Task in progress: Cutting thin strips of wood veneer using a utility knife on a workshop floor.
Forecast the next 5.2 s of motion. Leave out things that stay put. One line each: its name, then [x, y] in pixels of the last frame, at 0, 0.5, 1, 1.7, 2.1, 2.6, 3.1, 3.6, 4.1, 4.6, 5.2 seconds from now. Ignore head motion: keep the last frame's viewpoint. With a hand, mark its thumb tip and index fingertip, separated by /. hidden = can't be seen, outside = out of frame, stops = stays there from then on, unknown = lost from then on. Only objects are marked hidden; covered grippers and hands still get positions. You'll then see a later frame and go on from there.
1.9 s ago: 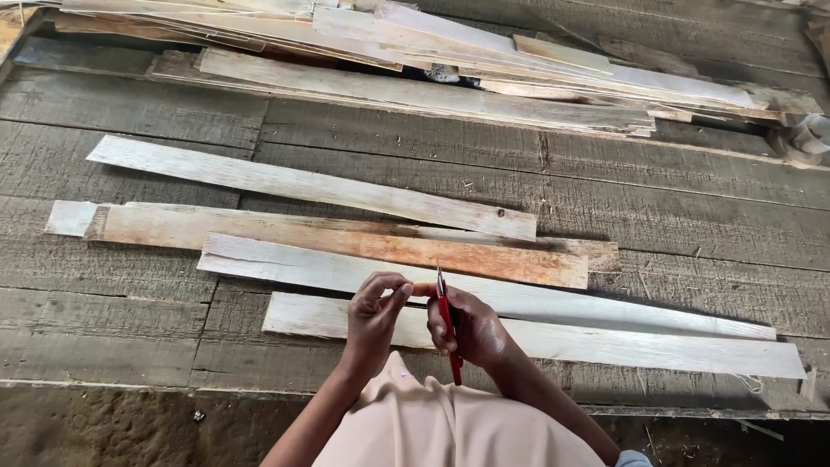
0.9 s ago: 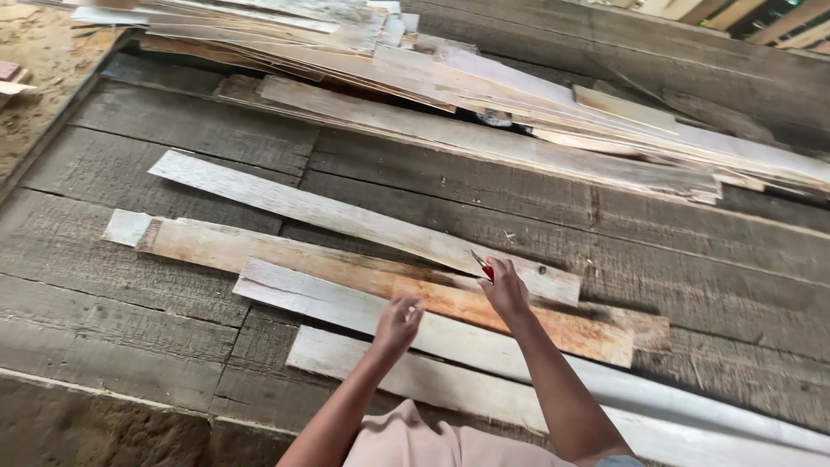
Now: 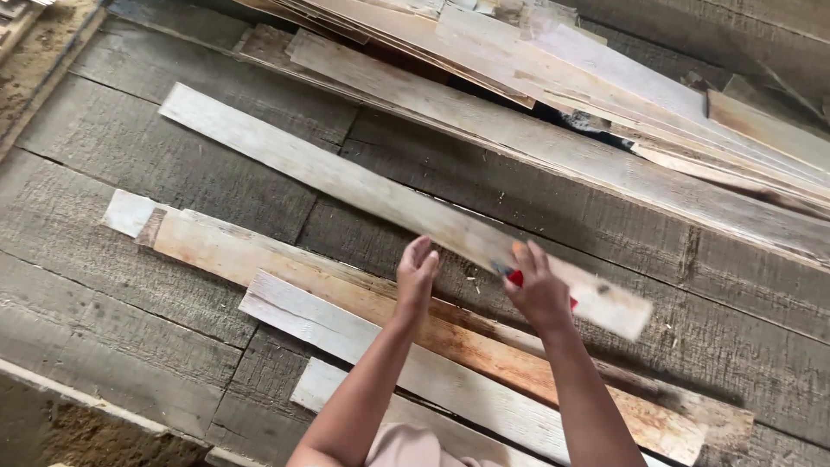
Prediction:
red utility knife: [519, 279] [637, 297] [629, 250] [591, 197] [584, 187] [577, 187] [581, 188] [579, 184] [471, 151] [457, 139] [456, 140]
pale veneer strip with dark knot: [396, 205] [395, 170] [396, 111] [367, 82] [366, 77] [378, 84] [388, 88] [378, 84] [365, 71] [367, 69] [372, 76]
left hand: [437, 256]/[425, 238] [437, 232]/[420, 207] [426, 178]/[402, 155] [411, 136]/[378, 126] [402, 129]/[372, 119] [401, 133]/[372, 125] [404, 134]/[375, 125] [411, 135]/[373, 121] [394, 123]/[366, 104] [388, 113]/[355, 93] [377, 108]/[330, 85]
right hand: [509, 277]/[518, 244] [619, 295]/[640, 295] [608, 236]/[625, 234] [572, 191]/[590, 186] [563, 182]/[579, 176] [555, 184]/[570, 179] [562, 187]/[573, 182] [557, 187]/[572, 182] [460, 148]/[470, 140] [443, 136]/[454, 130] [447, 137]/[455, 128]

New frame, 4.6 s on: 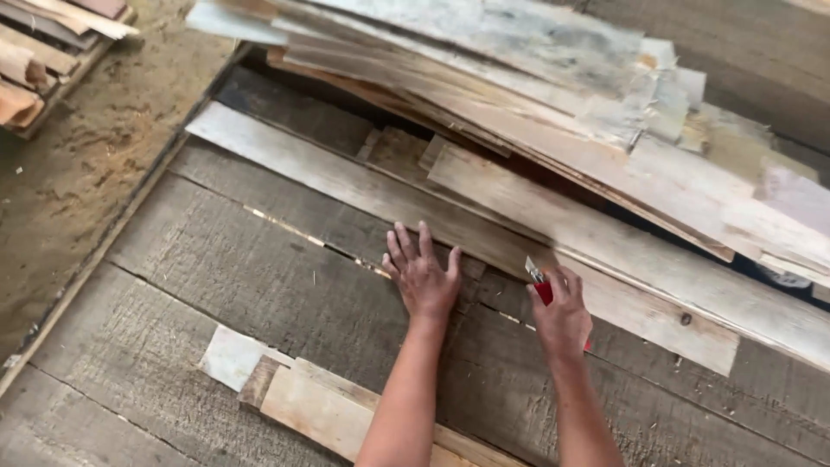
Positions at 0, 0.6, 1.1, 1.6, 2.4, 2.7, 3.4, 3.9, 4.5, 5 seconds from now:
red utility knife: [546, 293] [543, 289] [543, 284] [548, 279] [574, 293] [577, 302] outside outside outside outside
pale veneer strip with dark knot: [447, 226] [455, 232] [448, 225] [451, 212] [452, 205] [449, 210] [456, 262] stops
left hand: [461, 254]/[422, 226] [448, 249]/[391, 213] [448, 244]/[392, 207] [457, 234]/[417, 202] [478, 237]/[429, 199] [476, 241]/[425, 205] [490, 363]/[466, 322] outside outside outside
right hand: [528, 286]/[543, 275] [531, 284]/[544, 271] [529, 279]/[542, 268] [535, 275]/[547, 261] [561, 286]/[575, 269] [568, 302]/[578, 283] outside/[655, 457] outside outside outside

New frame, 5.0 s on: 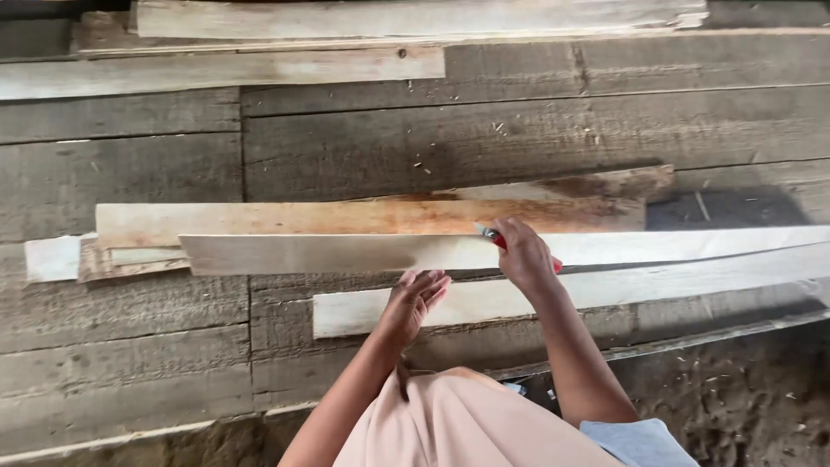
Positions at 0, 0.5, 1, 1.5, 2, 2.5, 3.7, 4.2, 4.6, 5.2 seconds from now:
red utility knife: [503, 241] [505, 268] [583, 246] [638, 224] [638, 226] [647, 183] [742, 82] [725, 65] [740, 46] [749, 41]
pale veneer strip with cracked pinkish end: [519, 249] [453, 227] [542, 197] [589, 184] [595, 176] [634, 141] [801, 22] [805, 3] outside outside
left hand: [436, 271]/[430, 267] [373, 241]/[385, 257] [406, 236]/[422, 242] [510, 213]/[524, 209] [525, 192]/[530, 197] [522, 173]/[532, 184] [633, 45]/[622, 57] [615, 25]/[612, 42] [589, 21]/[568, 4] [569, 25]/[563, 2]
right hand: [504, 241]/[495, 230] [495, 267]/[495, 256] [577, 225]/[575, 208] [644, 193]/[638, 192] [644, 194]/[647, 195] [643, 158]/[656, 163] [744, 52]/[758, 55] [727, 40]/[735, 43] [737, 25]/[746, 21] [750, 18]/[752, 17]

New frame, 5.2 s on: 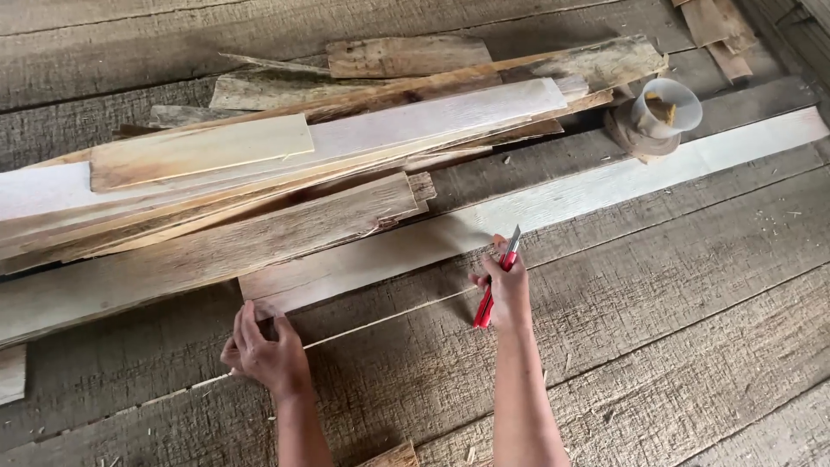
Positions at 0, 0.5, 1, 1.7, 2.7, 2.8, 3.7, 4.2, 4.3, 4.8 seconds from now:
red utility knife: [498, 276] [498, 276] [498, 274] [500, 289] [502, 313] [499, 311] [505, 282] [504, 276] [500, 278] [499, 281]
pale veneer strip with cracked pinkish end: [542, 205] [536, 202] [536, 206] [542, 214] [511, 242] [503, 244] [526, 217] [538, 207] [536, 207] [545, 209]
left hand: [278, 317]/[253, 303] [278, 312]/[265, 303] [284, 309]/[272, 304] [273, 329]/[245, 314] [208, 406]/[216, 382] [213, 390]/[217, 380] [230, 333]/[208, 327] [264, 317]/[248, 314] [265, 313]/[255, 312] [272, 316]/[256, 312]
right hand: [485, 257]/[496, 239] [485, 256]/[498, 236] [483, 257]/[496, 242] [492, 264]/[505, 250] [498, 286]/[509, 280] [493, 287]/[505, 276] [486, 263]/[495, 264] [490, 259]/[517, 234] [487, 258]/[512, 236] [487, 260]/[507, 240]

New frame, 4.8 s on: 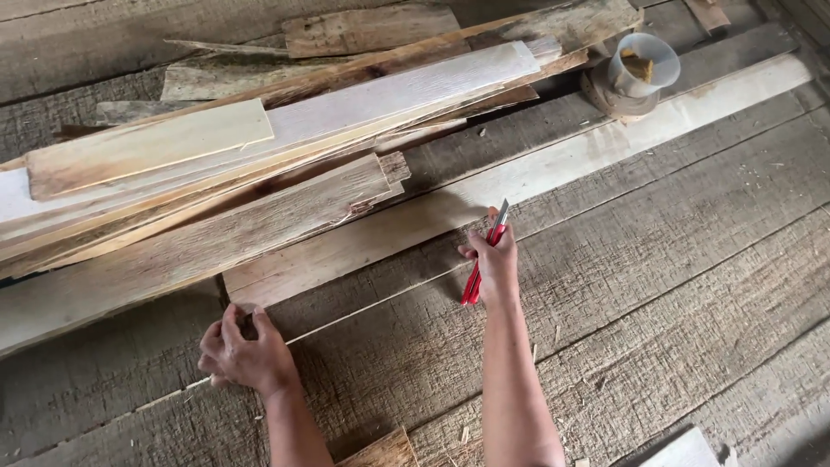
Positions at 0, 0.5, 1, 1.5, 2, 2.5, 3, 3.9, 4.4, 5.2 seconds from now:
red utility knife: [485, 253] [482, 253] [473, 261] [385, 453] outside outside outside outside outside outside
pale veneer strip with cracked pinkish end: [529, 175] [503, 176] [511, 204] outside stops
plain white veneer strip: [681, 453] [681, 453] [681, 453] [681, 453] [681, 453] outside outside outside stops
left hand: [258, 310]/[241, 307] [261, 308]/[242, 305] [262, 304]/[237, 303] outside outside outside outside outside outside outside
right hand: [471, 233]/[490, 210] [469, 236]/[489, 211] [468, 243]/[485, 219] outside/[371, 436] outside outside outside outside outside outside

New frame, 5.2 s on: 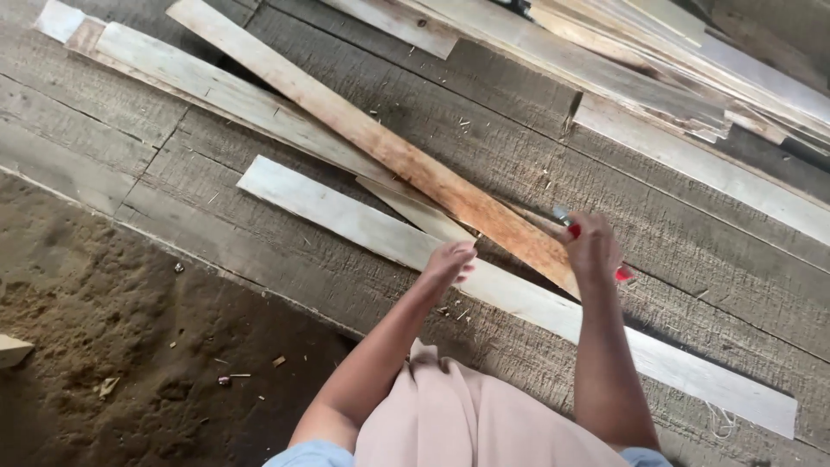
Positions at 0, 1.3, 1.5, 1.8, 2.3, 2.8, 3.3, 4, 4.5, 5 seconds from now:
red utility knife: [581, 236] [543, 280] [566, 287] [530, 291] [443, 277] [369, 268] [359, 266] [351, 252] [332, 242] [308, 235]
plain white veneer strip: [499, 288] [438, 253] [412, 241] [404, 243] [309, 247] [212, 224] [209, 231] [157, 220] [137, 199] [110, 184]
orange-stained veneer strip: [376, 140] [362, 130] stops
left hand: [476, 250]/[470, 243] [410, 243]/[405, 241] [386, 232]/[385, 231] [412, 248]/[416, 247] [339, 248]/[342, 238] [269, 241]/[273, 236] [262, 247]/[265, 231] [243, 228]/[242, 231] [250, 234]/[226, 220] [237, 229]/[210, 203]
right hand: [563, 231]/[570, 224] [533, 296]/[534, 284] [552, 297]/[554, 295] [514, 303]/[522, 308] [436, 287]/[440, 282] [364, 283]/[368, 275] [353, 281]/[356, 275] [340, 269]/[343, 265] [324, 256]/[327, 253] [302, 243]/[306, 236]

